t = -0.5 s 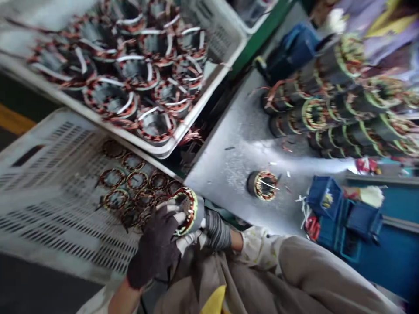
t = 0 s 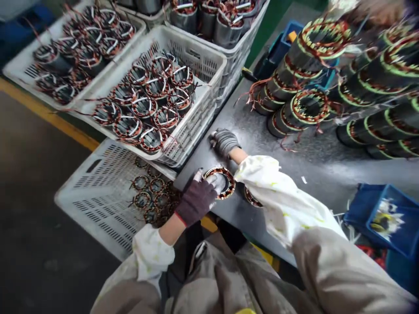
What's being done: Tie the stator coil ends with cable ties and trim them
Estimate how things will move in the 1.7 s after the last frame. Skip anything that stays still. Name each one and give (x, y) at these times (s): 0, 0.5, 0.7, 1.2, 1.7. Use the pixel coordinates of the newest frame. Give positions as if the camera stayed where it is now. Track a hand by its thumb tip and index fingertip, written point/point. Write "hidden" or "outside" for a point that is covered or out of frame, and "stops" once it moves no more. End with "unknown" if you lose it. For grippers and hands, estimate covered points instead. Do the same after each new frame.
small cutters: (213, 140) (225, 157) (226, 162) (223, 161) (228, 163)
left hand: (214, 198)/(217, 192) (215, 191)/(218, 186) (217, 187)/(216, 174) (216, 175)/(217, 167) (216, 177)/(216, 170)
right hand: (211, 140)/(209, 139) (229, 157)/(229, 155) (231, 164)/(228, 162) (231, 168)/(230, 165) (225, 168)/(229, 167)

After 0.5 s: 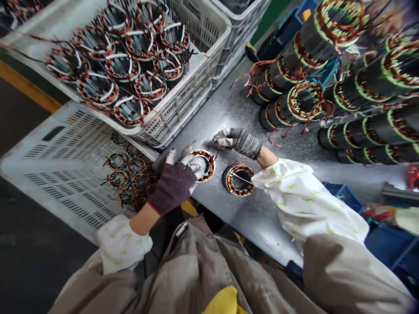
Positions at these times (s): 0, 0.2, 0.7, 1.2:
left hand: (198, 179)/(202, 174) (201, 174)/(201, 161) (202, 163)/(204, 154) (201, 165)/(203, 157)
right hand: (217, 144)/(217, 143) (218, 153)/(215, 150) (218, 156)/(217, 154) (211, 156)/(216, 156)

